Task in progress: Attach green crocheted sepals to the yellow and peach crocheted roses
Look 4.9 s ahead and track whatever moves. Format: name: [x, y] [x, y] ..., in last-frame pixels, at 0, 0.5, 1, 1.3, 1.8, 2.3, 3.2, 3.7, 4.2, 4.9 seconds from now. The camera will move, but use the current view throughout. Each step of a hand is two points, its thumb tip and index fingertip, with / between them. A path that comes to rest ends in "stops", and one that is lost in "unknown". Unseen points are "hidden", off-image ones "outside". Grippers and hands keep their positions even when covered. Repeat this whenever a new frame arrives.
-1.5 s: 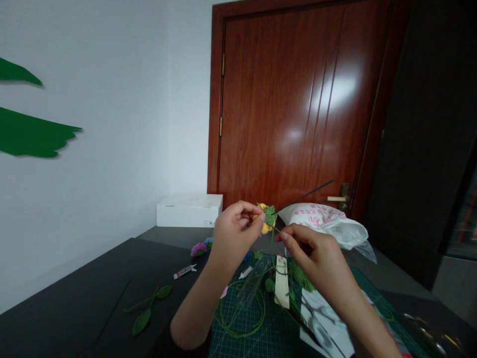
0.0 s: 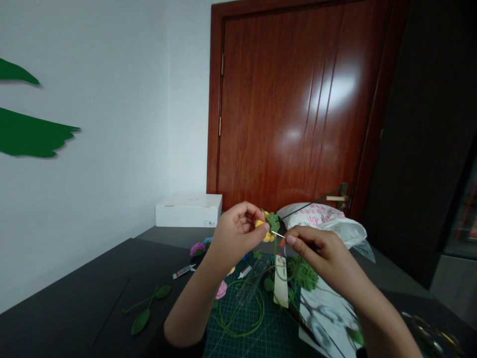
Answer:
yellow crocheted rose with green sepal and stem: [269, 226] [271, 223] [271, 227] [271, 229] [273, 231] [267, 217] [267, 221] [268, 229] [265, 219] [270, 216]
metal needle with green yarn: [279, 235] [280, 235] [281, 240] [282, 240] [283, 245] [275, 228] [273, 229] [275, 238] [272, 231] [272, 227]
left hand: [271, 226]/[263, 221] [273, 224]/[263, 222] [271, 228]/[265, 226] [272, 227]/[265, 225] [273, 231]/[269, 229] [265, 214]/[257, 215] [268, 223]/[267, 215] [266, 230]/[264, 224] [266, 222]/[260, 216] [267, 221]/[260, 216]
right hand: [287, 238]/[284, 252] [287, 245]/[284, 259] [288, 251]/[288, 265] [287, 247]/[284, 260] [292, 253]/[293, 268] [279, 234]/[271, 246] [277, 233]/[272, 250] [280, 239]/[275, 258] [276, 233]/[272, 250] [277, 231]/[269, 246]

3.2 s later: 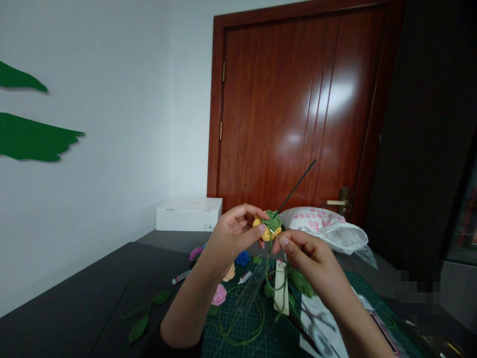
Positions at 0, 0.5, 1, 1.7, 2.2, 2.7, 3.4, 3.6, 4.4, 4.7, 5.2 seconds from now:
yellow crocheted rose with green sepal and stem: [268, 226] [269, 234] [266, 224] [270, 221] [274, 224] [269, 223] [266, 226] [266, 226] [267, 227] [260, 219] [246, 207]
metal needle with green yarn: [274, 234] [276, 243] [273, 236] [273, 232] [273, 232] [271, 232] [263, 226] [273, 233] [300, 241] [289, 236] [280, 235]
left hand: [269, 228]/[268, 220] [267, 235]/[265, 229] [267, 226]/[261, 221] [268, 226]/[261, 221] [271, 229]/[267, 227] [269, 225]/[258, 219] [271, 230]/[263, 219] [276, 234]/[268, 222] [271, 235]/[267, 224] [267, 225]/[257, 215] [250, 212]/[241, 206]
right hand: [278, 238]/[273, 255] [281, 244]/[276, 263] [277, 238]/[273, 255] [278, 236]/[270, 251] [278, 234]/[269, 252] [273, 235]/[264, 250] [274, 235]/[278, 240] [280, 235]/[278, 229] [306, 234]/[300, 246] [295, 225]/[286, 250] [273, 236]/[264, 251]

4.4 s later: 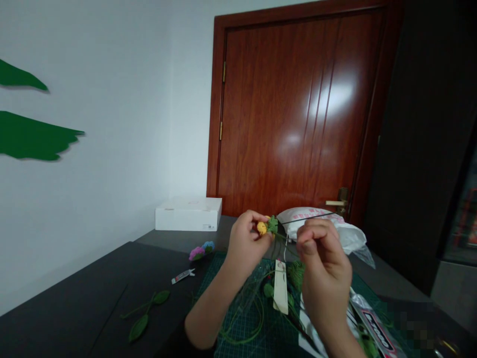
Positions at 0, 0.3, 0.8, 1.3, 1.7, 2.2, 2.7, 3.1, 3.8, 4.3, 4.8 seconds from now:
yellow crocheted rose with green sepal and stem: [267, 228] [260, 219] [246, 208] [225, 203] [234, 206] [266, 222] [272, 227] [268, 221] [260, 217] [265, 221] [271, 232]
metal needle with green yarn: [300, 241] [289, 236] [280, 235] [294, 283] [280, 252] [300, 225] [305, 225] [300, 224] [275, 229] [277, 232] [281, 236]
left hand: [271, 236]/[266, 224] [267, 225]/[257, 215] [251, 213]/[241, 206] [231, 207]/[221, 202] [237, 211]/[229, 204] [269, 230]/[260, 216] [275, 236]/[268, 223] [268, 225]/[262, 215] [266, 221]/[257, 213] [268, 226]/[262, 218] [273, 235]/[268, 225]
right hand: [305, 234]/[300, 246] [295, 225]/[286, 250] [273, 236]/[264, 251] [295, 298]/[284, 340] [276, 263]/[270, 291] [277, 231]/[276, 232] [279, 233]/[283, 238] [288, 229]/[280, 236] [284, 239]/[280, 242] [290, 238]/[282, 237] [294, 237]/[286, 235]

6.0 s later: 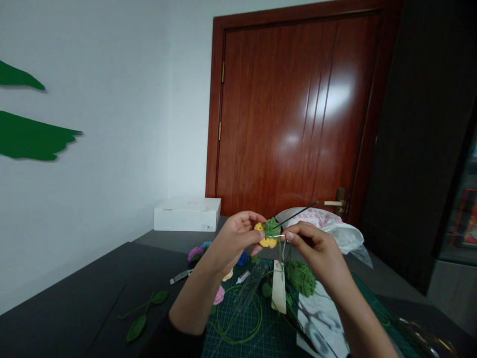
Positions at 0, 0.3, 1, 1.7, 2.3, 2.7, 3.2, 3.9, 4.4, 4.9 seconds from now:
yellow crocheted rose with green sepal and stem: [269, 233] [266, 229] [269, 232] [270, 232] [267, 225] [269, 224] [270, 220] [271, 222] [260, 213] [212, 201]
metal needle with green yarn: [278, 237] [276, 234] [278, 236] [278, 236] [280, 230] [279, 227] [281, 232] [284, 242] [292, 228] [295, 231]
left hand: [268, 234]/[265, 223] [268, 232]/[263, 222] [268, 238]/[264, 224] [270, 239]/[264, 224] [270, 232]/[262, 221] [275, 231]/[264, 221] [273, 236]/[268, 222] [272, 232]/[267, 222] [262, 221]/[256, 214] [218, 205]/[208, 201]
right hand: [287, 233]/[282, 242] [287, 233]/[281, 239] [287, 233]/[281, 241] [283, 234]/[280, 242] [289, 231]/[286, 233] [286, 233]/[281, 225] [280, 234]/[272, 233] [286, 245]/[280, 253] [292, 223]/[285, 237] [292, 237]/[288, 253]

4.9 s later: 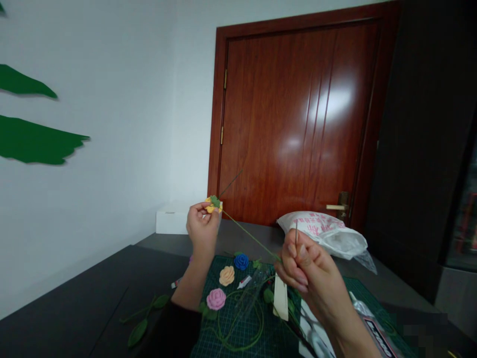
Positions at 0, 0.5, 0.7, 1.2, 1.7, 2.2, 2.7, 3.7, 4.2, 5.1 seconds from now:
yellow crocheted rose with green sepal and stem: [215, 205] [251, 211] [274, 223] [277, 229] [275, 233] [273, 237] [270, 234] [269, 233] [265, 226] [264, 226]
metal needle with green yarn: [297, 237] [292, 230] [294, 229] [294, 230] [290, 229] hidden hidden [285, 232] [282, 229] [281, 236]
left hand: [220, 209]/[211, 206] [252, 218]/[243, 211] [275, 233]/[263, 222] [275, 233]/[267, 231] [272, 236]/[271, 234] [276, 248]/[271, 230] [277, 241]/[269, 227] [274, 237]/[264, 237] [267, 230]/[258, 224] [267, 230]/[259, 225]
right hand: [294, 242]/[290, 258] [281, 231]/[281, 239] [281, 231]/[279, 237] [278, 232]/[280, 244] [277, 237]/[289, 250] [278, 239]/[287, 251] [278, 235]/[285, 252] [275, 235]/[283, 254] [292, 240]/[286, 238] [295, 239]/[288, 238]

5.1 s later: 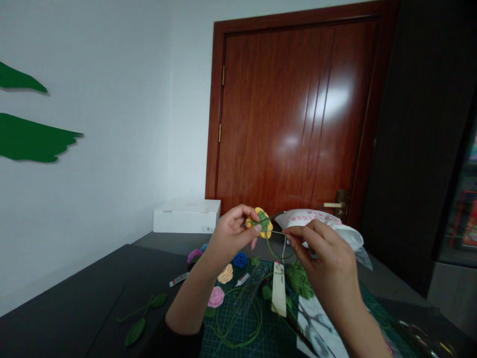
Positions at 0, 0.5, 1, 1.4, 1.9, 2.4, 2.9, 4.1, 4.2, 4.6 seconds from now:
left hand: [264, 227]/[257, 222] [266, 229]/[259, 224] [266, 230]/[261, 224] [266, 232]/[264, 228] [262, 225]/[257, 221] [263, 222]/[253, 220] [260, 218]/[250, 218] [260, 220]/[251, 215] [260, 221]/[251, 216] [261, 224]/[255, 220]
right hand: [292, 236]/[285, 235] [293, 236]/[285, 235] [291, 239]/[284, 235] [290, 240]/[283, 235] [281, 236]/[277, 241] [278, 240]/[275, 244] [278, 234]/[272, 241] [286, 236]/[282, 243] [286, 236]/[282, 242] [283, 237]/[278, 238]

